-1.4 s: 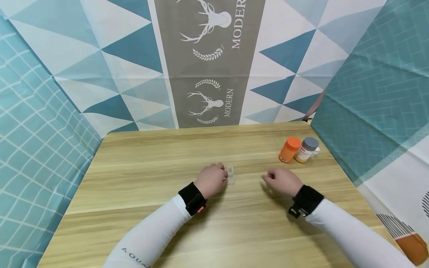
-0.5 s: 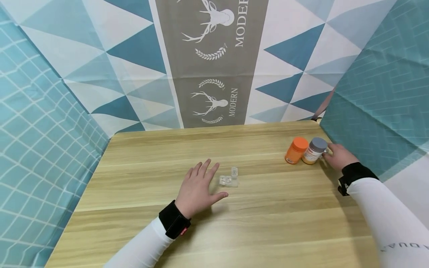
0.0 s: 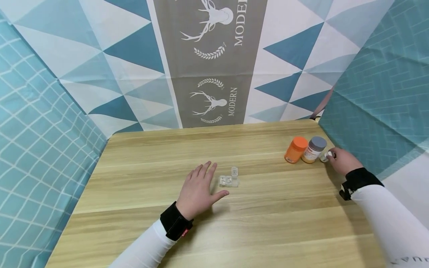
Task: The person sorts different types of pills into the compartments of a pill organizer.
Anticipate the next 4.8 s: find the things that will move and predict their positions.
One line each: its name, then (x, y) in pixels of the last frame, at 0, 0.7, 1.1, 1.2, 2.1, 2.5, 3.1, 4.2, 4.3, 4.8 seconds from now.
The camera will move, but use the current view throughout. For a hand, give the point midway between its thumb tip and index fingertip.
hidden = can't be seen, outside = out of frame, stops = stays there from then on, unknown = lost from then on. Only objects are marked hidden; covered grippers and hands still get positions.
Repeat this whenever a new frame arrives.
small white pill bottle: (326, 157) (245, 178) (228, 178) (228, 178) (230, 180) (228, 181) stops
small white bottle cap: (329, 154) (247, 174) (229, 175) (228, 175) (231, 177) (229, 179) (249, 173) (250, 174) hidden hidden
left hand: (218, 179) (230, 182) (229, 185) (228, 185) (227, 184) (227, 184) (225, 181) stops
right hand: (328, 156) (245, 180) (226, 182) (225, 182) (223, 181) (224, 181) (247, 178) (234, 175) (226, 177) (223, 177)

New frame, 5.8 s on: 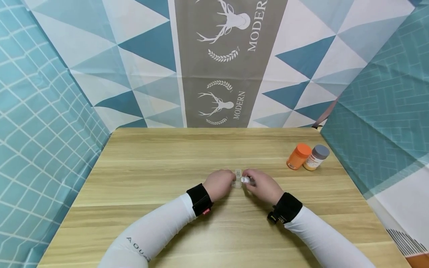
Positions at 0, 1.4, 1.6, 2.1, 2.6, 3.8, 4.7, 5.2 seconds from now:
small white pill bottle: (247, 180) (243, 180) (244, 180) (247, 179) (247, 183) (237, 184) stops
small white bottle cap: hidden hidden hidden hidden hidden (256, 179) (250, 173) (239, 178)
left hand: (227, 184) (227, 184) (227, 184) (228, 184) (239, 186) stops
right hand: (241, 182) (236, 181) (237, 181) (240, 181) (241, 184) (252, 182) (244, 175) (235, 184)

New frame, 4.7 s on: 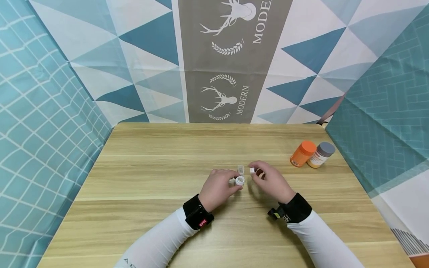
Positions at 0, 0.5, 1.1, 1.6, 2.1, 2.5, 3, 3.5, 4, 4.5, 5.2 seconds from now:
small white pill bottle: (239, 182) (239, 181) (240, 182) (241, 183) (241, 184) (243, 185) (243, 186) (244, 184) (248, 184) (289, 181) (328, 165)
small white bottle cap: (253, 170) (242, 175) (242, 180) (243, 180) (243, 182) (245, 183) (244, 184) (245, 182) (250, 181) (293, 178) (331, 162)
left hand: (239, 184) (238, 184) (239, 185) (240, 186) (240, 187) (243, 190) (242, 189) (242, 188) (243, 186) (230, 184) (209, 178)
right hand: (247, 172) (238, 181) (235, 184) (236, 181) (238, 184) (240, 186) (239, 186) (238, 186) (244, 185) (287, 180) (329, 163)

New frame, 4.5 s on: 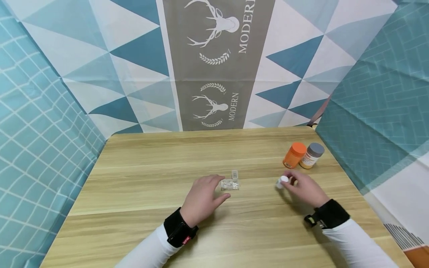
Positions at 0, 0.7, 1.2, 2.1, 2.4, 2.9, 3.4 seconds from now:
small white pill bottle: (282, 182) (319, 165) stops
small white bottle cap: (284, 179) (322, 162) stops
left hand: (223, 188) (202, 184) (197, 184) (218, 192) (227, 189) (223, 189) (223, 188)
right hand: (280, 182) (319, 163) (328, 167) (247, 180) (237, 177) (231, 176) (230, 182)

